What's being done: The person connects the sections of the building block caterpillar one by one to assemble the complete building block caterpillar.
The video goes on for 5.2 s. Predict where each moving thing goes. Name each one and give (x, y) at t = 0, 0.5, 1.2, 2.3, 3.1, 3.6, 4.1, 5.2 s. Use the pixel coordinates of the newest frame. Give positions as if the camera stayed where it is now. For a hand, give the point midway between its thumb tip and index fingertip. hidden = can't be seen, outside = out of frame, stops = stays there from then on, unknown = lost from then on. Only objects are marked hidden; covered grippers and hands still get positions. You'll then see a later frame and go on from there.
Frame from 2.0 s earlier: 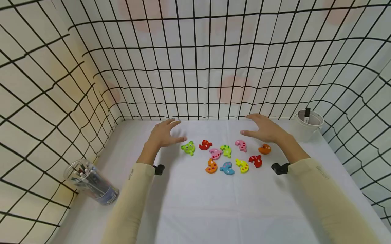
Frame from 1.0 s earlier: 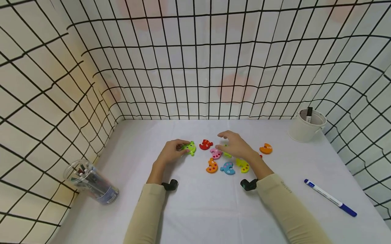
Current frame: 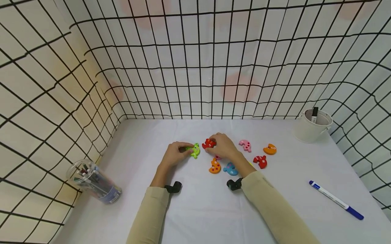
red caterpillar body block: (209, 144) (205, 149) (197, 157) (198, 158) (199, 160) (197, 160) stops
orange dotted caterpillar body block: (215, 167) (215, 167) hidden hidden (217, 165) (217, 167) (211, 163) (203, 163)
right hand: (210, 144) (205, 150) (197, 157) (199, 158) (215, 166) (216, 167) (211, 162) (203, 163)

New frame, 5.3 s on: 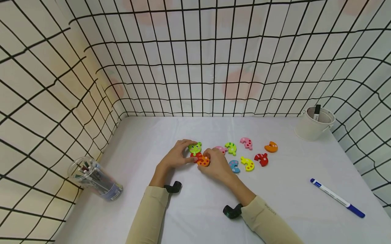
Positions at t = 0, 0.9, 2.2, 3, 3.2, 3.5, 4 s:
pink dotted caterpillar body block: (221, 150) (220, 153) (216, 153) (209, 154) stops
right hand: (203, 161) (219, 154) (216, 154) (210, 155) (210, 157) (209, 158) (211, 155)

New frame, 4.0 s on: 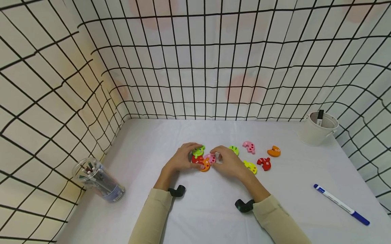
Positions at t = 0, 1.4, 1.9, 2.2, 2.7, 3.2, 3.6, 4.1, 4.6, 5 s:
lime green caterpillar body block: (235, 150) (234, 151) (231, 151) (226, 149) (220, 151) stops
right hand: (214, 158) (235, 152) (233, 152) (227, 150) (221, 152) (220, 153) (220, 155) (224, 154) (233, 163) (235, 167)

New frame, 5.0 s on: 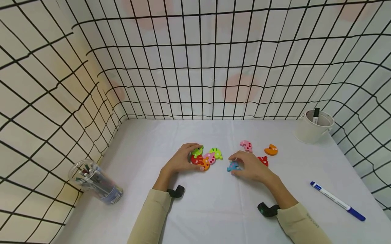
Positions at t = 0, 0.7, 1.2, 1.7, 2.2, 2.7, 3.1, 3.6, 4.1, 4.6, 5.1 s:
blue caterpillar body block: (233, 167) (233, 163) (233, 164) (232, 160) (227, 156) (223, 156) stops
right hand: (233, 166) (232, 164) (232, 164) (231, 159) (226, 155) (223, 155) (223, 156) (227, 156) (245, 161) (251, 169) (245, 169)

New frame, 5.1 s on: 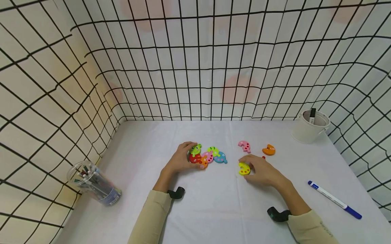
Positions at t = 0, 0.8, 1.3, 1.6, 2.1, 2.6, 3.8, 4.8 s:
yellow caterpillar body block: (244, 169) (241, 163) (233, 160) (227, 158) (226, 161) (227, 161) (227, 164) (227, 164)
red dotted caterpillar body block: (264, 158) (264, 158) (264, 158) (264, 158) (264, 158) (264, 158) (260, 161) (250, 155)
right hand: (244, 168) (242, 162) (234, 159) (229, 159) (228, 161) (229, 161) (260, 162) (252, 157)

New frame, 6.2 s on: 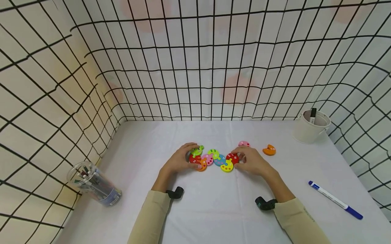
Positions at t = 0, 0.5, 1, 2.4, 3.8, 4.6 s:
right hand: (235, 160) (235, 160) (244, 152) (248, 148) (241, 150) (251, 147)

